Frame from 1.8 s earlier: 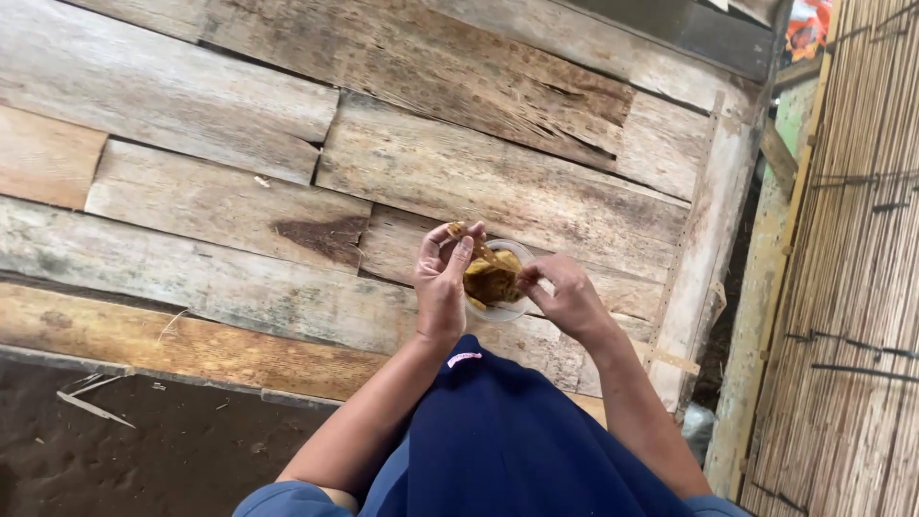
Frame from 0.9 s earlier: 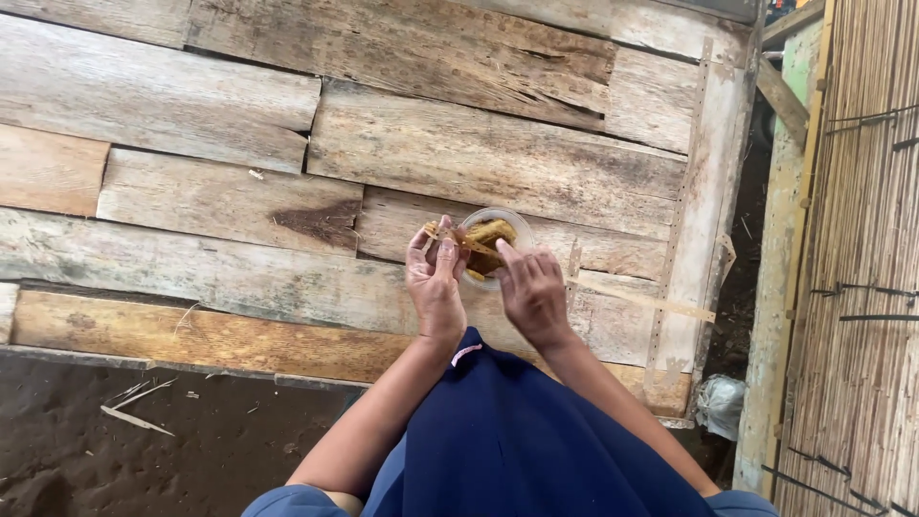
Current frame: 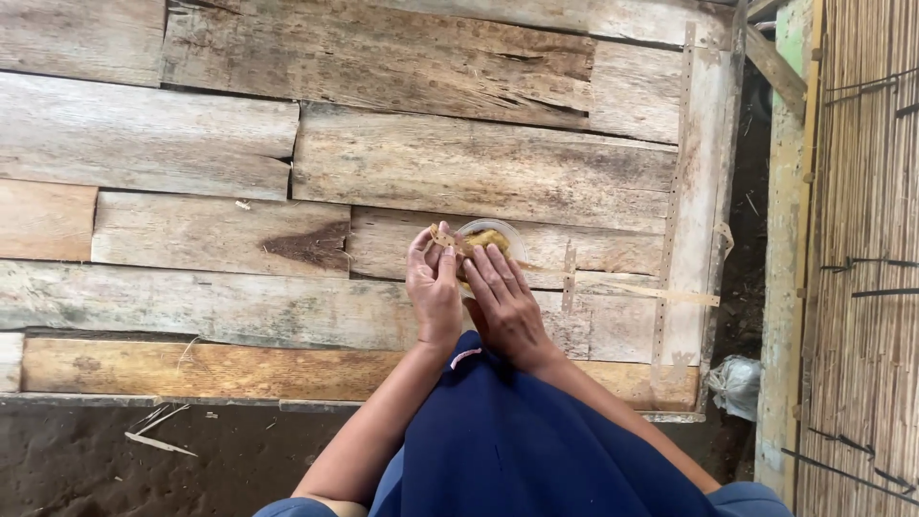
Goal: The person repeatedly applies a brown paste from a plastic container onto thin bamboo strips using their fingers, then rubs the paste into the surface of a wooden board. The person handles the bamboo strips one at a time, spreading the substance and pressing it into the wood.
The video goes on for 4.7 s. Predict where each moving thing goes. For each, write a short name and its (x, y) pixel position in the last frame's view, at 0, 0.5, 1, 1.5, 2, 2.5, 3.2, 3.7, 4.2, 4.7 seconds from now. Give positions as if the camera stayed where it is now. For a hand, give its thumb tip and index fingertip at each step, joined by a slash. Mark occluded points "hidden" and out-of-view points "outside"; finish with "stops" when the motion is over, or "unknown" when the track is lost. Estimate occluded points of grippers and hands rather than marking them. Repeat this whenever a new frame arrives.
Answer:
long perforated tan strip: (534, 270) (548, 279) (451, 234) (599, 174) (806, 102) (657, 98) (597, 111) (595, 113) (600, 107) (602, 116)
left hand: (448, 250)/(434, 229) (442, 237)/(441, 227) (390, 132)/(390, 122) (626, 89)/outside outside outside (601, 27)/(594, 24) (592, 27)/outside outside (602, 59)/(612, 28)
right hand: (464, 297)/(463, 261) (455, 303)/(465, 254) (447, 306)/(469, 258) (516, 257)/(541, 213) (718, 166)/(693, 155) (649, 133)/(633, 143) (596, 123)/(585, 134) (592, 124)/(582, 136) (597, 117)/(586, 130) (597, 116)/(583, 129)

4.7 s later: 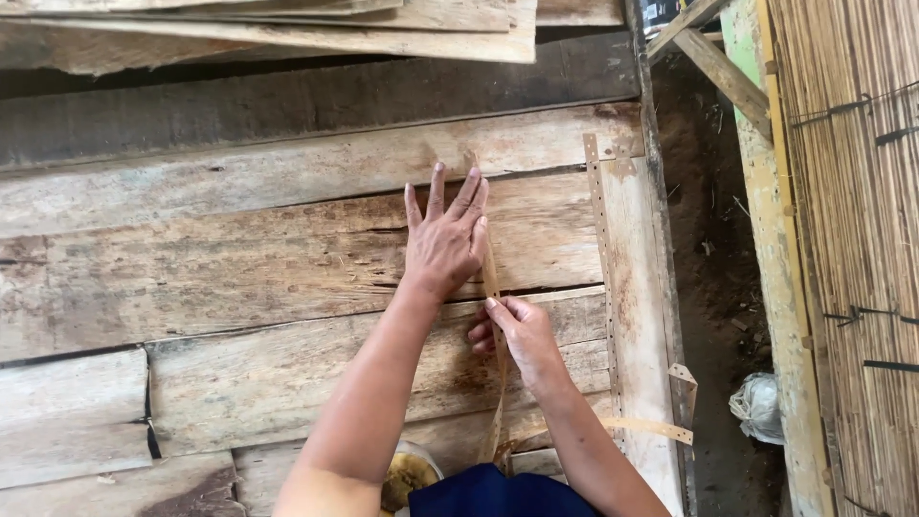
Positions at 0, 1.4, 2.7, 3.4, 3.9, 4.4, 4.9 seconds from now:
long perforated tan strip: (494, 294) (498, 362) (508, 440) (554, 361) (573, 392) (591, 323) (612, 238)
left hand: (482, 223)/(486, 182) (493, 276)/(497, 242) (500, 327)/(496, 245) (500, 328)/(493, 240) (499, 327)/(491, 242) (501, 327)/(490, 239) (505, 329)/(479, 231)
right hand: (488, 298)/(476, 314) (488, 299)/(476, 319) (475, 335)/(479, 355) (514, 188)/(537, 188) (525, 225)/(466, 180) (526, 185)/(487, 139) (540, 147)/(587, 129)

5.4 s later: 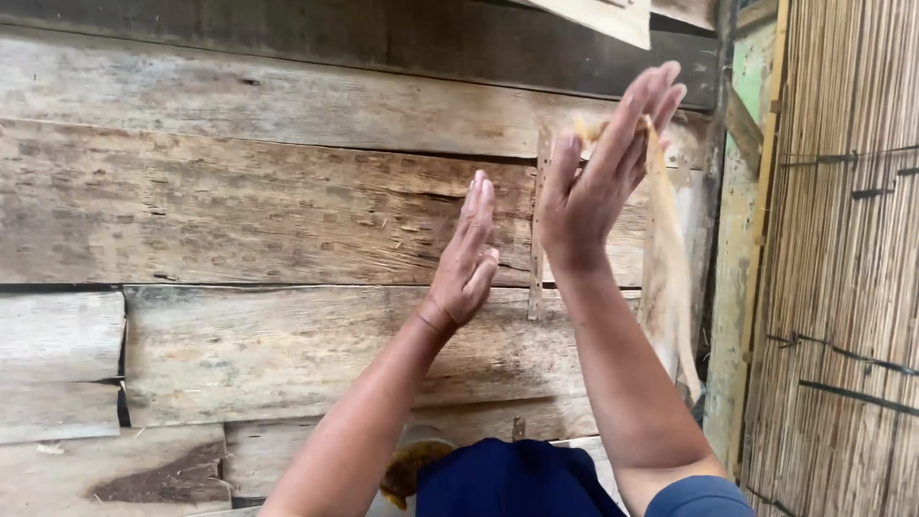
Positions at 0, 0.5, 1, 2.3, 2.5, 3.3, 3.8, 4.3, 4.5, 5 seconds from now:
long perforated tan strip: (668, 230) (630, 195) (611, 121) (632, 108) (629, 171) (624, 267) (629, 302) (775, 383) (776, 426) outside
left hand: (491, 254)/(488, 185) (493, 266)/(507, 195) (507, 269)/(517, 202) (509, 274)/(527, 203) (510, 275)/(519, 199) (516, 250)/(505, 193) (512, 253)/(512, 196) (554, 275)/(556, 229) (570, 257)/(565, 208) (692, 506)/(753, 451)
right hand: (577, 131)/(652, 82) (561, 80)/(603, 38) (545, 80)/(576, 36) (582, 49)/(634, 12) (538, 77)/(574, 40) (537, 205)/(578, 157) (516, 244)/(533, 207) (743, 381)/(765, 332) (735, 431)/(747, 379) outside/(686, 496)

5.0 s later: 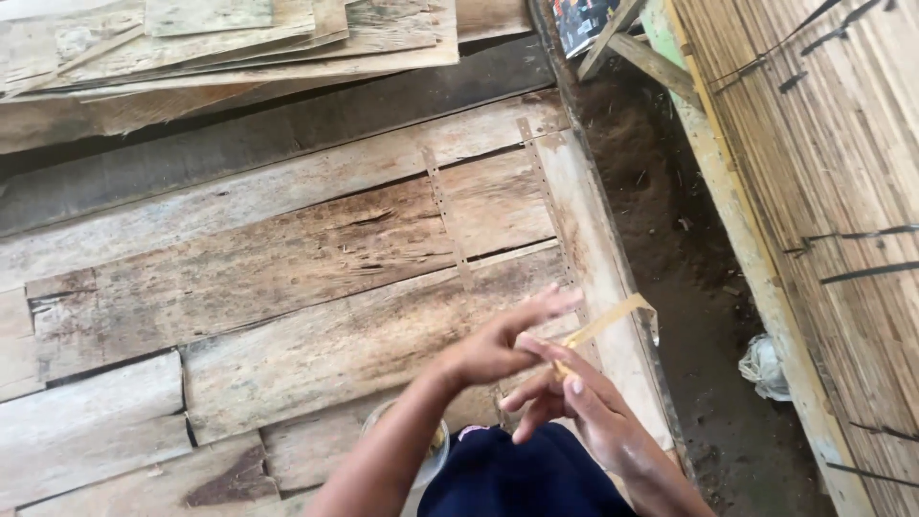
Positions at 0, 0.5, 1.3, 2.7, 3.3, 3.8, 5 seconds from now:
long perforated tan strip: (606, 319) outside outside outside outside outside outside
clear plastic container with brown contents: (406, 442) (406, 442) (406, 442) outside outside stops
left hand: (554, 357)/(585, 297) outside outside outside outside outside outside
right hand: (571, 380)/(525, 342) outside outside outside outside outside outside

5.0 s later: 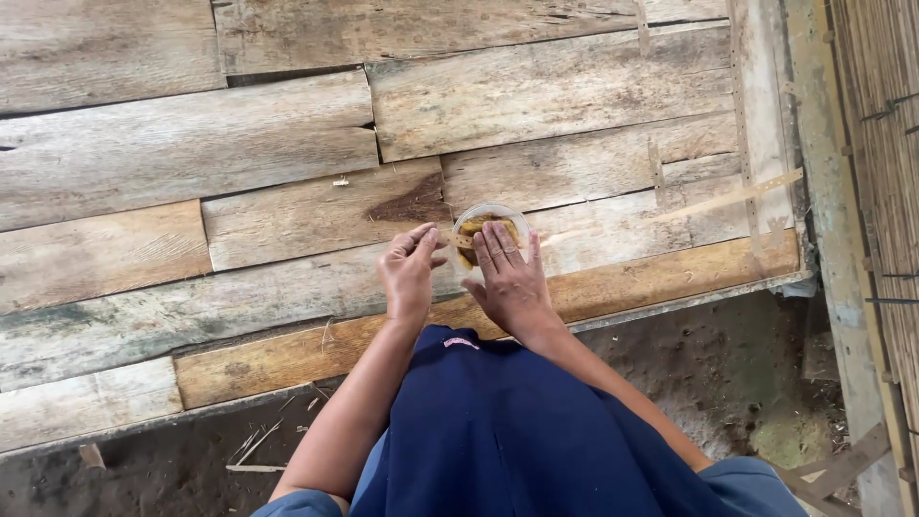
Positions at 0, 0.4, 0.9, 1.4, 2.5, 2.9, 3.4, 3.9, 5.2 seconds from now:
long perforated tan strip: (574, 233) (465, 237) (504, 238) (454, 242) (515, 273) (529, 271) (542, 276) (546, 279) (580, 261)
left hand: (436, 230)/(436, 225) (310, 174)/(310, 171) (448, 206)/(453, 173) (428, 129)/(435, 101) (440, 140)/(439, 135) (429, 134)/(429, 79) (450, 160)/(445, 143) (450, 172)/(445, 142) (464, 213)/(458, 173)
right hand: (463, 282)/(476, 236) (473, 281)/(480, 236) (482, 260)/(491, 177) (454, 253)/(452, 263) (448, 227)/(447, 238) (447, 226)/(448, 237) (449, 230)/(447, 240) (452, 230)/(450, 241) (444, 234)/(447, 253)

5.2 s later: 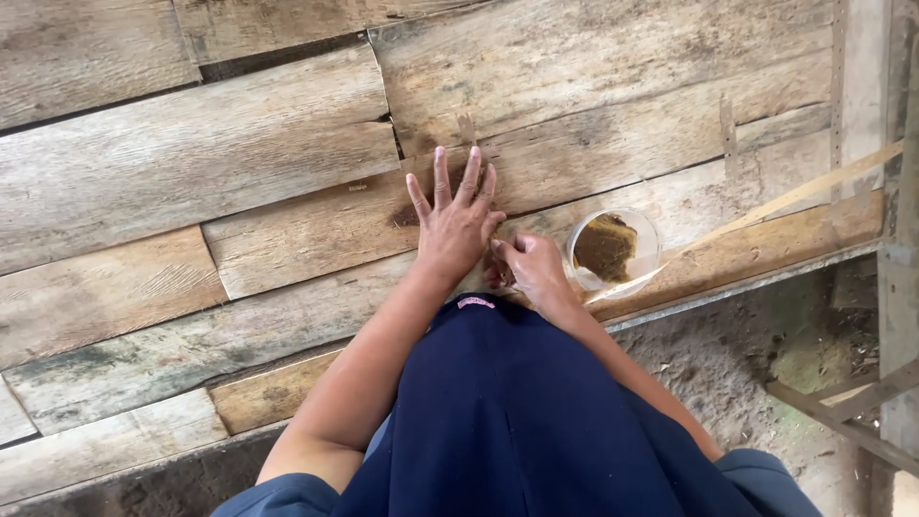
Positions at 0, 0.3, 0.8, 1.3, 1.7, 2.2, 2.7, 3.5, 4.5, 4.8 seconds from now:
long perforated tan strip: (646, 273) (651, 273) (669, 266) (712, 202) (697, 174) (688, 173) (695, 179) (810, 147) (765, 243) (705, 275)
clear plastic container with brown contents: (612, 251) (612, 251) (612, 251) (612, 251) (612, 251) (612, 251) (612, 251) (612, 251) (493, 257) (486, 306)
left hand: (504, 217)/(494, 169) (506, 232)/(496, 171) (504, 248)/(496, 170) (504, 247)/(471, 159) (501, 249)/(463, 158) (505, 247)/(462, 158) (503, 256)/(471, 157) (544, 149)/(539, 97) (465, 233)/(460, 195) (515, 257)/(512, 232)
right hand: (482, 243)/(487, 265) (488, 250)/(488, 262) (491, 252)/(491, 265) (504, 167)/(546, 129) (462, 130)/(514, 103) (458, 118)/(517, 75) (505, 216)/(516, 165) (785, 172)/(818, 146) (585, 243)/(584, 218) (520, 261)/(503, 228)

